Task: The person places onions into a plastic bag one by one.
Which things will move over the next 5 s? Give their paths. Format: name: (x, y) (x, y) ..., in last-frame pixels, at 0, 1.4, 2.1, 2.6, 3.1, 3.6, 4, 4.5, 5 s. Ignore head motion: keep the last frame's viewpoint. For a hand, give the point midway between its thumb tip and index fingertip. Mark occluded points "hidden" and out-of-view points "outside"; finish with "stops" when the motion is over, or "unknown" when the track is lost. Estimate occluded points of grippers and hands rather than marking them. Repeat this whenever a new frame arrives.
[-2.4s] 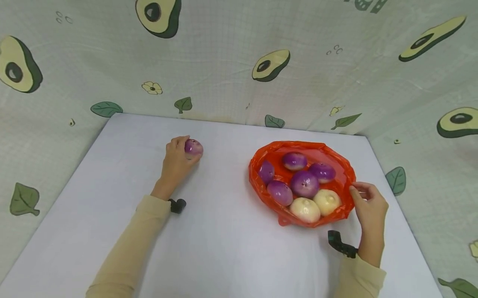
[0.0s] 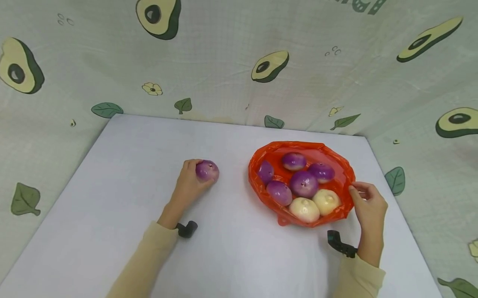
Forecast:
purple onion: (207, 171) (232, 174) (261, 181) (275, 182) (278, 183) (283, 177) (285, 175) (288, 173) (286, 179)
left hand: (207, 172) (233, 177) (263, 182) (278, 183) (281, 183) (287, 176) (289, 174) (292, 170) (297, 175)

